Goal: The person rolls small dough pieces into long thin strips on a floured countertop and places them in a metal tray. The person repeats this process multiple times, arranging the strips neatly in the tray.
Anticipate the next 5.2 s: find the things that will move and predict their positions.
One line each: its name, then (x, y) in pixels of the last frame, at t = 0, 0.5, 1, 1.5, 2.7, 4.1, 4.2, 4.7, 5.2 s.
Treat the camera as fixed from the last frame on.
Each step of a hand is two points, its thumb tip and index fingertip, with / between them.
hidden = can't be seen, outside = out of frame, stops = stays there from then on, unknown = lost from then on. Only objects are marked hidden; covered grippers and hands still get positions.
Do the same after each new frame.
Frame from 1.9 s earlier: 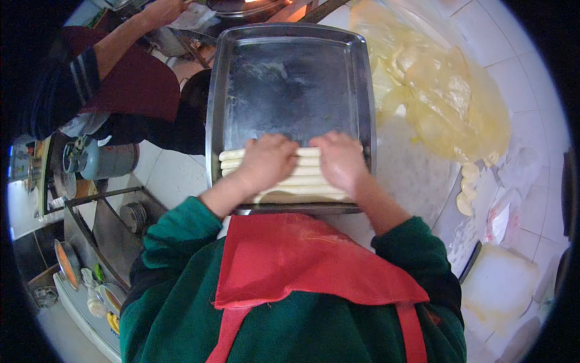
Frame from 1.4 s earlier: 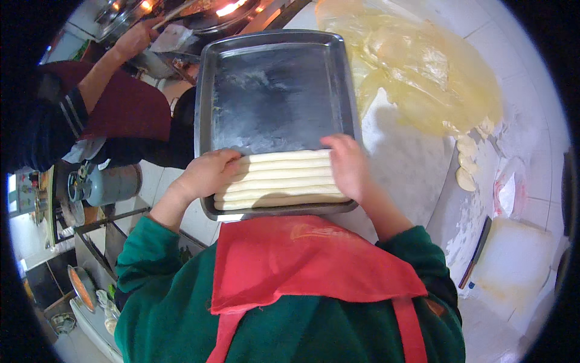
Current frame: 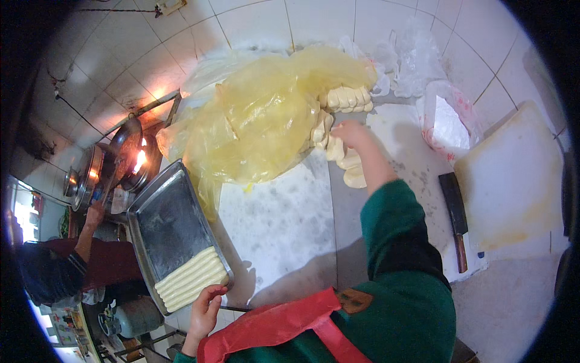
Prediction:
dough piece: (336, 147) (291, 242) (392, 222) (378, 217) (344, 232) (330, 240) (318, 256) (324, 264) (322, 266)
left hand: (220, 296)/(222, 287) (261, 244)/(286, 240) (283, 273)/(284, 262) (276, 280)/(279, 271) (336, 277)/(331, 268) (288, 239)/(280, 215) (284, 268)/(278, 240) (302, 288)/(308, 263) (279, 295)/(276, 271)
right hand: (335, 134)/(338, 134) (306, 234)/(305, 217) (362, 245)/(375, 232) (372, 213)/(385, 205) (347, 210)/(344, 215) (338, 237)/(349, 218) (310, 262)/(314, 241) (364, 271)/(374, 250) (369, 269)/(377, 247)

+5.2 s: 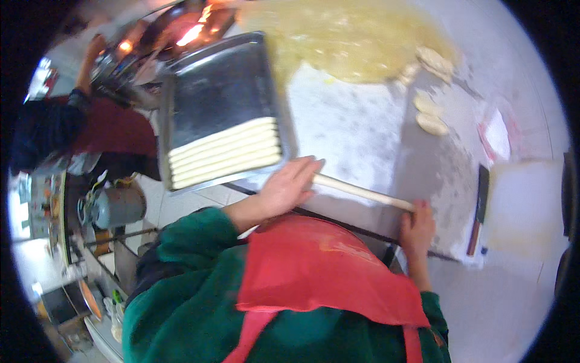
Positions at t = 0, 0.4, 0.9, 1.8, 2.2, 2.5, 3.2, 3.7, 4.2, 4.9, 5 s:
dough piece: (358, 191) (377, 196) (214, 116) (220, 135) (228, 131) (226, 131) stops
dough piece: (428, 106) (428, 106) (428, 106) (428, 106) (428, 106) (428, 106) (425, 104) (382, 123) (482, 173) (429, 163) (429, 162)
left hand: (316, 200)/(327, 170) (324, 194)/(323, 177) (181, 130)/(182, 134) (213, 150)/(215, 139) (207, 143)/(207, 132) (263, 122)/(268, 115) (234, 121)/(238, 113) (357, 131)/(366, 135) (329, 196)/(326, 195) (323, 180)/(325, 181) (324, 180)/(327, 181)
right hand: (401, 211)/(415, 194) (419, 220)/(426, 215) (298, 101)/(301, 99) (245, 131)/(247, 130) (296, 106)/(289, 94) (370, 148)/(372, 142) (428, 105)/(436, 110) (389, 122)/(378, 107) (451, 171)/(462, 170) (390, 185)/(412, 169) (397, 177)/(417, 165)

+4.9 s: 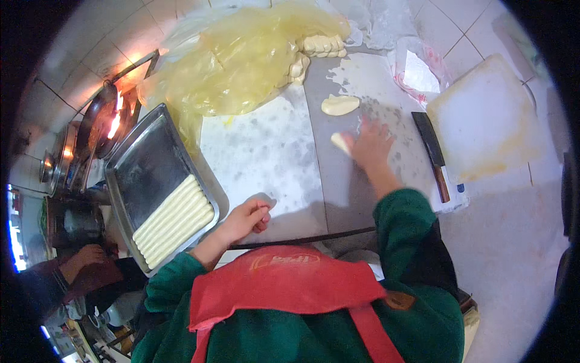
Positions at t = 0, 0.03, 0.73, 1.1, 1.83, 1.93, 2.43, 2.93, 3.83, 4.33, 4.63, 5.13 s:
dough piece: (348, 145) (348, 145) (306, 187) (306, 214) (309, 173) (302, 189) (308, 196) (304, 179) (299, 184) (301, 208) (306, 206) (158, 205)
left hand: (264, 210)/(268, 209) (265, 209)/(269, 208) (276, 200)/(274, 187) (312, 223)/(317, 193) (273, 161)/(264, 139) (265, 198)/(258, 170) (327, 230)/(335, 199) (262, 202)/(258, 177) (299, 214)/(297, 179) (256, 234)/(251, 213) (257, 199)/(254, 187) (142, 228)/(138, 222)
right hand: (328, 182)/(343, 157) (332, 172)/(346, 150) (355, 171)/(366, 154) (315, 212)/(320, 186) (326, 154)/(337, 141) (299, 194)/(306, 168) (342, 202)/(351, 179) (337, 162)/(348, 146) (313, 184)/(314, 167) (368, 211)/(371, 195) (348, 163)/(352, 152) (182, 164)/(190, 158)

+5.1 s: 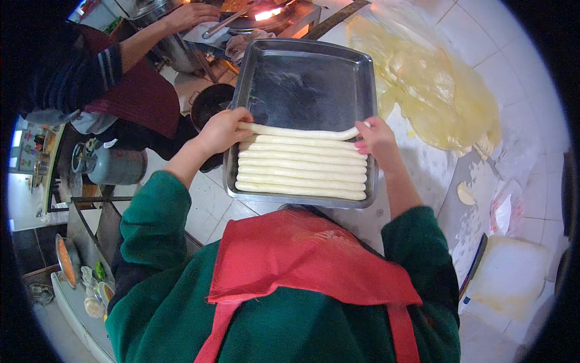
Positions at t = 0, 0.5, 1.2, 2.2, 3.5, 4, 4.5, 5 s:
dough piece: (466, 193) (466, 193) (466, 193) (464, 180) (432, 236) (438, 207) (406, 219) (421, 214)
left hand: (246, 132)/(245, 121) (278, 138)/(277, 128) (283, 130)/(283, 117) (364, 202)/(370, 197) (382, 228)/(380, 224) (423, 218)/(427, 202) (395, 209)/(399, 198) (419, 196)/(430, 176)
right hand: (349, 122)/(352, 121) (341, 141)/(335, 139) (396, 149)/(396, 136) (478, 169)/(477, 166) (436, 230)/(447, 222) (438, 189)/(438, 184) (432, 223)/(443, 217) (440, 211)/(454, 205)

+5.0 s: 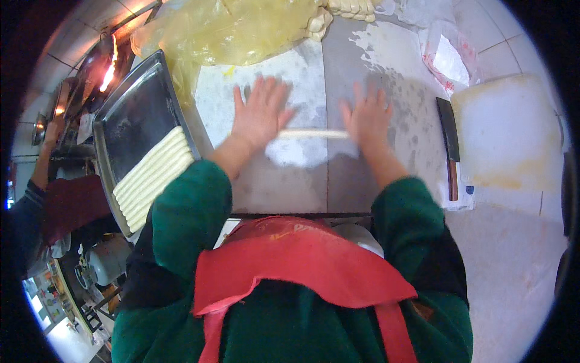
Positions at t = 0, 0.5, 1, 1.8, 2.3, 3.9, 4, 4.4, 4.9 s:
dough piece: (313, 133) (309, 132) (315, 142) (320, 173) (133, 161) (143, 155) (143, 154) (132, 152) (132, 152)
left hand: (288, 118)/(283, 89) (261, 126)/(253, 101) (302, 172)/(309, 137) (277, 152)/(275, 147) (122, 180)/(119, 176) (161, 116)/(167, 117) (158, 116)/(162, 114) (181, 183)/(183, 176) (178, 190)/(180, 184)
right hand: (343, 112)/(358, 92) (330, 107)/(341, 92) (343, 130)/(350, 110) (385, 149)/(391, 141) (182, 116)/(189, 111) (348, 107)/(346, 105) (360, 96)/(359, 94) (339, 7)/(336, 3) outside

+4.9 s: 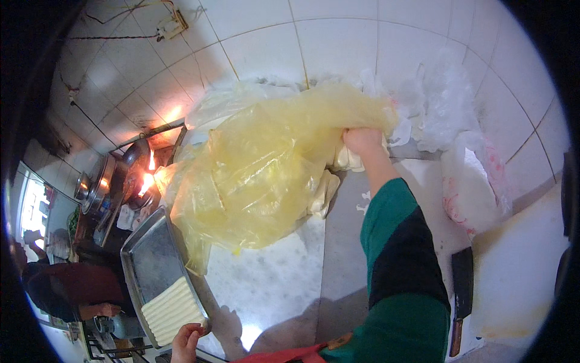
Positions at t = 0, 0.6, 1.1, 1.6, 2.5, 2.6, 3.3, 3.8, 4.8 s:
clump of dough pieces: (355, 154) (357, 160) (275, 302) (246, 255) stops
dough piece: hidden hidden hidden (351, 347) (353, 301) (353, 328) (325, 325) (293, 351) (294, 328)
left hand: (194, 332)/(197, 326) (209, 334)/(212, 327) (264, 293)/(282, 280) (254, 274)/(270, 274) (184, 315)/(193, 315) (196, 321)/(207, 325) (293, 345)/(297, 332) (283, 357)/(294, 337) (276, 347)/(278, 320)
right hand: (347, 126)/(348, 117) (363, 179)/(366, 153) (297, 284)/(302, 274) (347, 349)/(368, 332) (348, 299)/(360, 280) (335, 326)/(345, 303) (347, 292)/(346, 294) (302, 347)/(308, 330) (277, 335)/(277, 317)

